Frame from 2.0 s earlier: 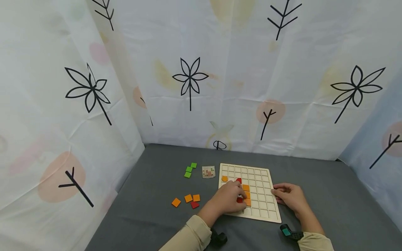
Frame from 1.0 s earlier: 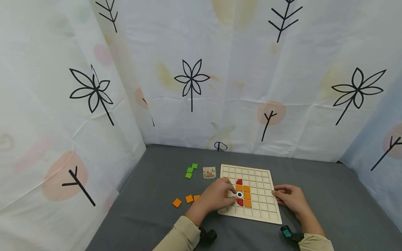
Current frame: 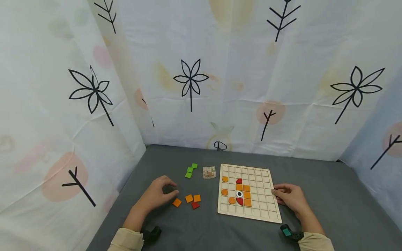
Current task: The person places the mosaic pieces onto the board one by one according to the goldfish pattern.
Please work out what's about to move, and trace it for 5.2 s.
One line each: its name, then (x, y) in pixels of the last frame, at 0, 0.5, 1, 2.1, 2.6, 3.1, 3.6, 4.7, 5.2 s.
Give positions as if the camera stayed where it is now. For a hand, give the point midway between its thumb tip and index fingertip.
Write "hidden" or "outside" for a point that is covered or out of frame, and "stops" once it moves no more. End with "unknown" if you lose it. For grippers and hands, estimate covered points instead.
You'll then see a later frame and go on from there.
orange square tile: (177, 203) (177, 202) (178, 202) (188, 195) (212, 193) (240, 193) (255, 191) stops
left hand: (177, 192) (177, 203) (178, 205) (189, 198) (213, 196) (240, 195) (256, 193) (255, 191) (245, 184)

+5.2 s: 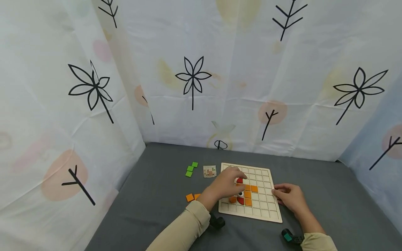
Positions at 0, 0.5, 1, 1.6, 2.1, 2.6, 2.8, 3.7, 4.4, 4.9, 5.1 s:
orange square tile: (190, 197) hidden hidden (190, 198) (190, 198) (191, 197) (190, 197) (216, 188) (249, 190) (256, 195) (256, 196)
left hand: (246, 184) (215, 182) (194, 194) (190, 202) (190, 202) (190, 201) (190, 200) (216, 191) (251, 193) (258, 196) (256, 196)

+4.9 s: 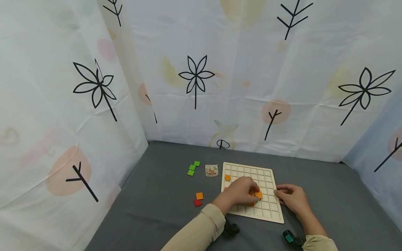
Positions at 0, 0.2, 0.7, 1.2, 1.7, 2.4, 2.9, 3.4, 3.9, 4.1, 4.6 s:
orange square tile: (200, 196) (200, 196) (200, 196) (200, 196) (200, 196) (200, 196) (199, 195) (200, 196) (206, 193) (215, 192) (240, 193)
left hand: (260, 196) (258, 196) (260, 196) (259, 197) (242, 191) (206, 188) (203, 197) (202, 199) (208, 196) (218, 195) (243, 196)

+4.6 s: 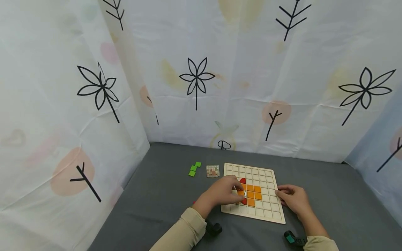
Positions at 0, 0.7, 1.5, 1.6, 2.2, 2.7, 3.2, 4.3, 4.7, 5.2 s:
orange square tile: (241, 193) (258, 200) (259, 203) stops
left hand: (244, 196) (261, 203) (260, 205) (259, 204) (258, 206) (250, 201) (222, 196) (195, 206) (195, 205) (204, 203)

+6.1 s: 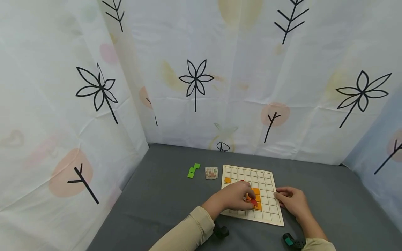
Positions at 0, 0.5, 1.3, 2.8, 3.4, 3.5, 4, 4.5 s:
red quarter-circle tile: (254, 202) (264, 207) stops
left hand: (255, 204) (266, 209) (269, 211) (262, 204) (214, 179) (204, 176) (192, 175) (191, 177)

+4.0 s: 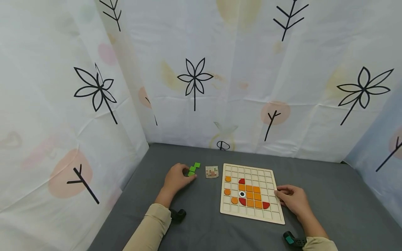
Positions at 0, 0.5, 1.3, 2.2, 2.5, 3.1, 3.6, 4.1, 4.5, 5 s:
green square tile: (191, 174) (191, 174) (198, 173) (236, 176) (250, 179) (262, 183) stops
left hand: (192, 174) (191, 176) (198, 175) (237, 177) (251, 181) (263, 185) (263, 185) (264, 185) (258, 181) (216, 164)

